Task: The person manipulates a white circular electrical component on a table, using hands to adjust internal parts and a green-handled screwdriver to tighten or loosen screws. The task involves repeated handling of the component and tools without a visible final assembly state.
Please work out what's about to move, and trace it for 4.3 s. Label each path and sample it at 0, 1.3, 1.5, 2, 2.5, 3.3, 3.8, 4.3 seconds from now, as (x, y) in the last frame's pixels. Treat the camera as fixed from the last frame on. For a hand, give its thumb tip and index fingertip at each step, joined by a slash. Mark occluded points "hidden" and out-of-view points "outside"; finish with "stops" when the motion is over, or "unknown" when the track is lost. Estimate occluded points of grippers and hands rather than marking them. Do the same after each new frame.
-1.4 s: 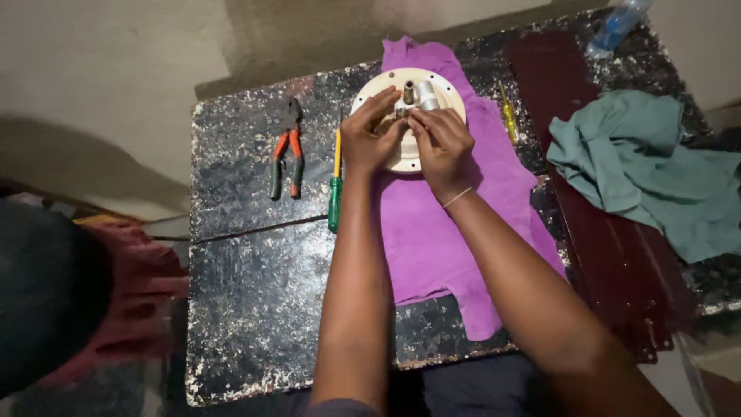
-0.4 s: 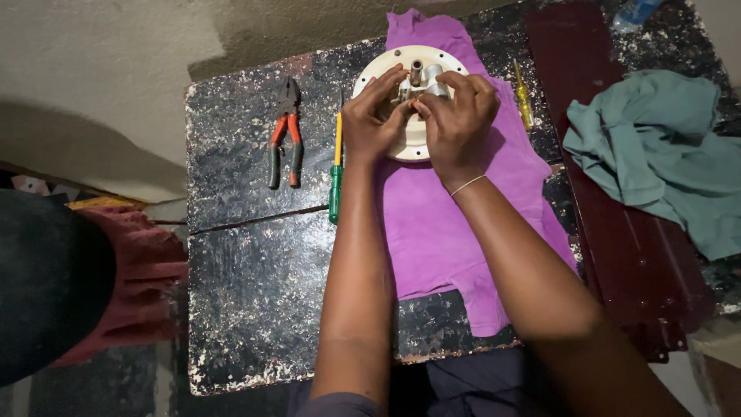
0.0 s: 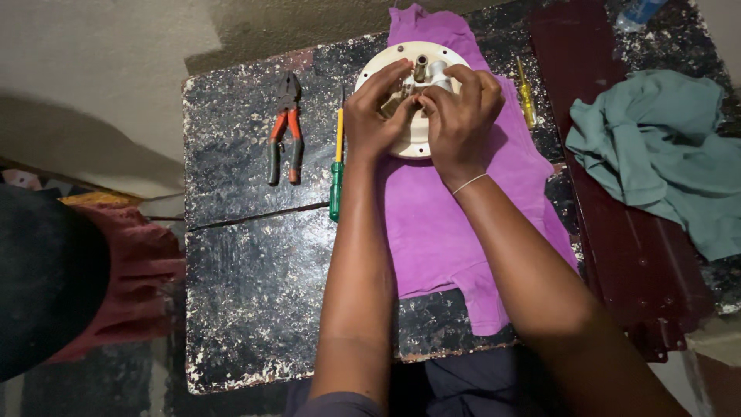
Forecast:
left hand: (419, 90)/(416, 52) (415, 97)/(410, 61) (411, 103)/(405, 61) (404, 76)/(405, 46) (408, 86)/(423, 64) (410, 86)/(419, 64) (417, 76)/(419, 48) (405, 77)/(408, 61)

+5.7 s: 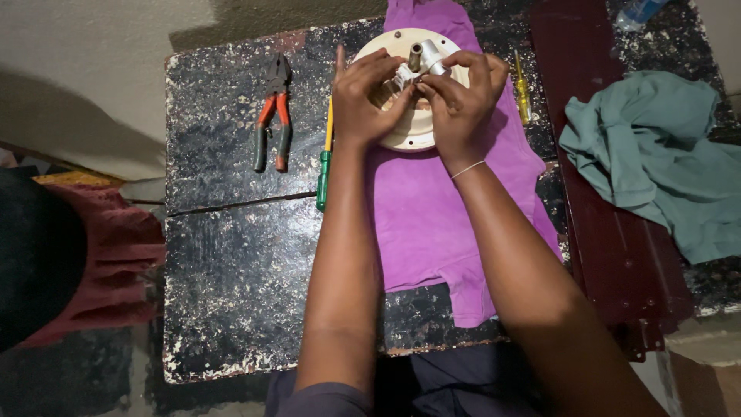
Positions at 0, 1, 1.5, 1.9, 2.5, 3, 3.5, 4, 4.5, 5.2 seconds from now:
left hand: (409, 86)/(403, 63) (406, 61)/(409, 48) (410, 60)/(415, 41) (412, 63)/(412, 43) (409, 61)/(411, 41) (411, 61)/(413, 40) (413, 63)/(412, 40) (417, 76)/(412, 40) (424, 82)/(422, 36) (317, 51)/(323, 34)
right hand: (425, 87)/(425, 81) (420, 89)/(421, 83) (416, 88)/(418, 81) (415, 89)/(419, 82) (418, 85)/(421, 79) (424, 85)/(423, 78) (425, 83)/(426, 76) (425, 83)/(423, 76) (431, 83)/(431, 78) (361, 164)/(364, 158)

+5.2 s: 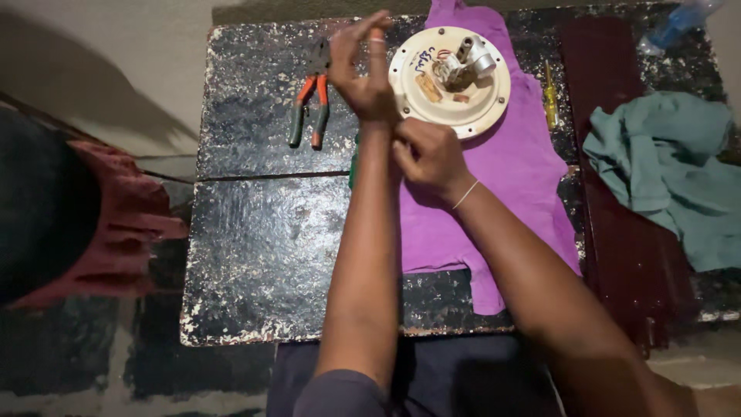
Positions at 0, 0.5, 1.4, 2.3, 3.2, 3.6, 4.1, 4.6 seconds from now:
white circular fan motor: (449, 83) (449, 83) (460, 74) (459, 81) (458, 81) (458, 82) (460, 81) (467, 73)
green-handled screwdriver: (355, 160) (362, 124) (596, 128) (551, 138) (539, 137) (539, 135) (551, 133) (568, 120)
left hand: (374, 33)/(384, 17) (317, 80)/(319, 59) (465, 76)/(442, 28) (461, 76)/(443, 53) (461, 73)/(443, 54) (462, 73)/(444, 54) (464, 74)/(446, 54) (474, 68)/(453, 46)
right hand: (398, 149)/(402, 143) (373, 170)/(371, 141) (661, 126)/(659, 132) (559, 144)/(566, 146) (547, 137)/(553, 144) (545, 136)/(553, 143) (565, 134)/(572, 135) (605, 118)/(593, 126)

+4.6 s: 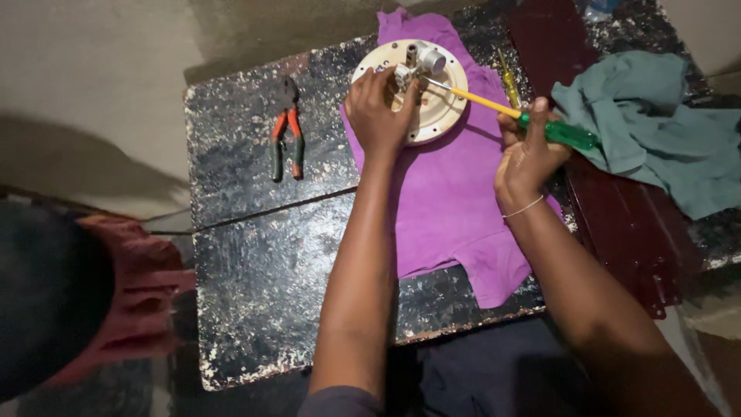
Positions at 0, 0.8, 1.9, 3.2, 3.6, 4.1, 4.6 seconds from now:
green-handled screwdriver: (509, 111) (500, 119) (494, 132) stops
right hand: (543, 101)/(537, 111) (480, 109)/(492, 110) (469, 112)/(463, 108) (467, 114)/(463, 113) (467, 113)/(461, 112) stops

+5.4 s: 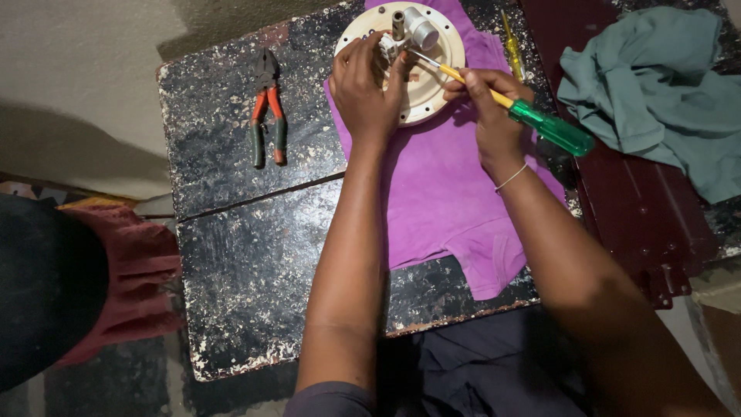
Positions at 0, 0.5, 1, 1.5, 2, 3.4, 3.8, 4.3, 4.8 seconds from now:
green-handled screwdriver: (499, 98) (498, 102) (502, 94) (501, 97) (518, 77) (422, 88) (348, 95) (350, 122) (352, 131)
left hand: (402, 58)/(378, 38) (401, 59)/(377, 38) (410, 57)/(380, 42) (408, 58)/(381, 41) (410, 60)/(382, 40) (405, 91)/(407, 64) (339, 63)/(348, 76) (334, 89)/(289, 73) (333, 98)/(286, 82)
right hand: (470, 74)/(458, 74) (468, 78)/(457, 74) (484, 70)/(464, 67) (451, 81)/(460, 66) (463, 66)/(469, 56) (417, 90)/(424, 81) (414, 51)/(419, 25) (428, 58)/(419, 34) (421, 58)/(424, 34)

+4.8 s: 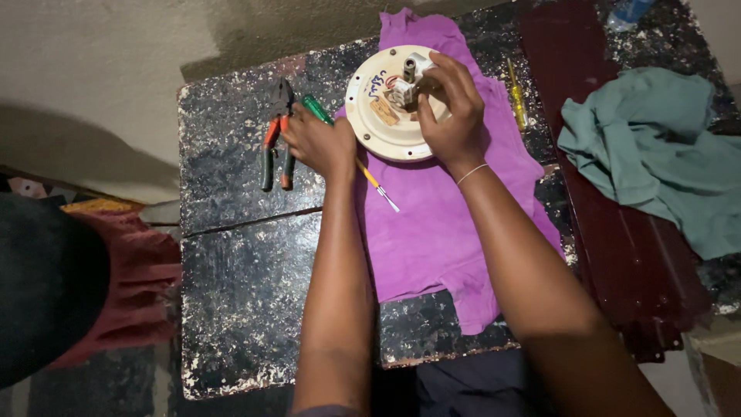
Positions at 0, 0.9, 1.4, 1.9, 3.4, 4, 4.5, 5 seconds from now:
left hand: (336, 124)/(292, 105) (403, 103)/(390, 76) (403, 102)/(389, 78) (402, 103)/(387, 82) (399, 100)/(389, 79) (405, 104)/(391, 84) stops
right hand: (421, 96)/(426, 75) (416, 94)/(420, 89) stops

